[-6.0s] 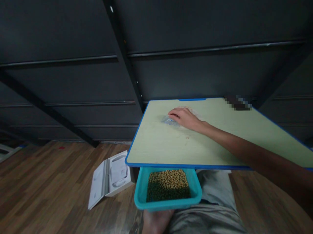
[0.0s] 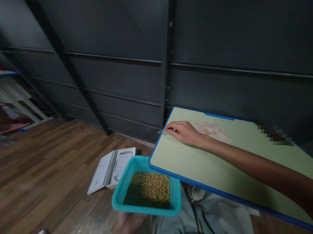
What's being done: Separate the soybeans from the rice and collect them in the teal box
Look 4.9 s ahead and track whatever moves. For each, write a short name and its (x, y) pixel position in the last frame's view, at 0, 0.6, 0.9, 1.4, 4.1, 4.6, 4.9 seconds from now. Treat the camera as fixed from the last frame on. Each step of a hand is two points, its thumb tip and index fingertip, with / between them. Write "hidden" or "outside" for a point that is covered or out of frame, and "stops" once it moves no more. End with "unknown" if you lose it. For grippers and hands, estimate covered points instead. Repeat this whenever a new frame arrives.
clear plastic protractor: (164, 131) (180, 149) (179, 161) (167, 160) (206, 129) (201, 125) (199, 129)
teal plastic box with beans: (148, 188) (165, 197) (165, 193) (161, 192) hidden (164, 195) (162, 193)
left hand: (138, 186)/(141, 180) (153, 195)/(156, 181) (151, 194)/(156, 182) (148, 192)/(152, 181) unknown
right hand: (168, 130)/(163, 132) (186, 149)/(183, 149) (188, 162)/(183, 162) (174, 161)/(168, 161) (208, 123)/(202, 123) (206, 123)/(199, 121) (205, 127)/(197, 126)

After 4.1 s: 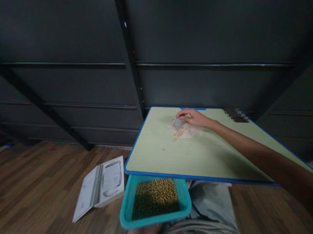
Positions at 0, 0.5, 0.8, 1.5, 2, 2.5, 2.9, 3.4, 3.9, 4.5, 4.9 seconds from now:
clear plastic protractor: (179, 124) (175, 121) (174, 125) (170, 129) (168, 132) (166, 135) (163, 139) (153, 148) (149, 167) (172, 140) (168, 153)
teal plastic box with beans: hidden (149, 198) (147, 196) (150, 196) (150, 196) (150, 196) (149, 196) (146, 196) (148, 196) (157, 196) (157, 196)
right hand: (180, 118)/(175, 119) (178, 118)/(173, 118) (178, 122)/(172, 123) (173, 126)/(169, 124) (171, 129)/(166, 127) (168, 132)/(164, 130) (165, 135)/(160, 133) (155, 144)/(149, 142) (153, 163)/(146, 161) (176, 138)/(172, 135) (171, 150)/(166, 148)

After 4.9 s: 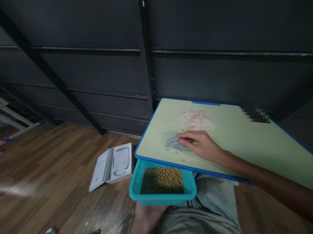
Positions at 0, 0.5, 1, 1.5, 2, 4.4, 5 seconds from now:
clear plastic protractor: (177, 144) (179, 147) (185, 124) (185, 126) (184, 131) (192, 159) (178, 140)
teal plastic box with beans: (162, 181) (164, 182) (166, 184) (164, 184) (164, 184) (178, 188) (177, 184)
left hand: (152, 181)/(157, 172) (152, 179)/(158, 171) (151, 181)/(155, 174) (150, 180)/(153, 174) (149, 179)/(153, 172) (165, 179)/(170, 172) (164, 180)/(168, 170)
right hand: (180, 141)/(175, 139) (183, 144)/(177, 140) (189, 121)/(185, 118) (187, 124)/(183, 121) (186, 127)/(182, 125) (194, 159)/(188, 153) (179, 138)/(175, 134)

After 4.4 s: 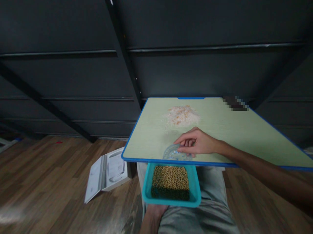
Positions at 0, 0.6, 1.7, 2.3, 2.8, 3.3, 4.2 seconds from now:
clear plastic protractor: (177, 153) (164, 137) (148, 125) (166, 116) (176, 116) (180, 114) (182, 114)
teal plastic box with beans: (171, 183) (170, 180) (170, 179) (171, 178) (169, 178) (168, 177) hidden
right hand: (179, 153)/(174, 148) (165, 136)/(161, 132) (149, 122)/(147, 122) (169, 113)/(168, 112) (179, 112)/(177, 110) (183, 111)/(182, 109) (183, 109)/(182, 108)

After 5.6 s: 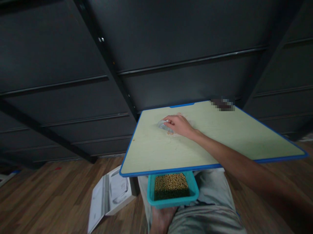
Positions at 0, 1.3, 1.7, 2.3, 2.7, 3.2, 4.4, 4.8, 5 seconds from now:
clear plastic protractor: (165, 126) (161, 134) (159, 137) (156, 143) (159, 156) (159, 163) (156, 144) (161, 141) (161, 145)
right hand: (165, 124)/(163, 122) (160, 131)/(158, 130) (158, 135)/(155, 133) (156, 141)/(153, 139) (158, 153)/(160, 150) (159, 161)/(161, 155) (157, 144)/(151, 141) (161, 138)/(155, 136) (160, 143)/(155, 141)

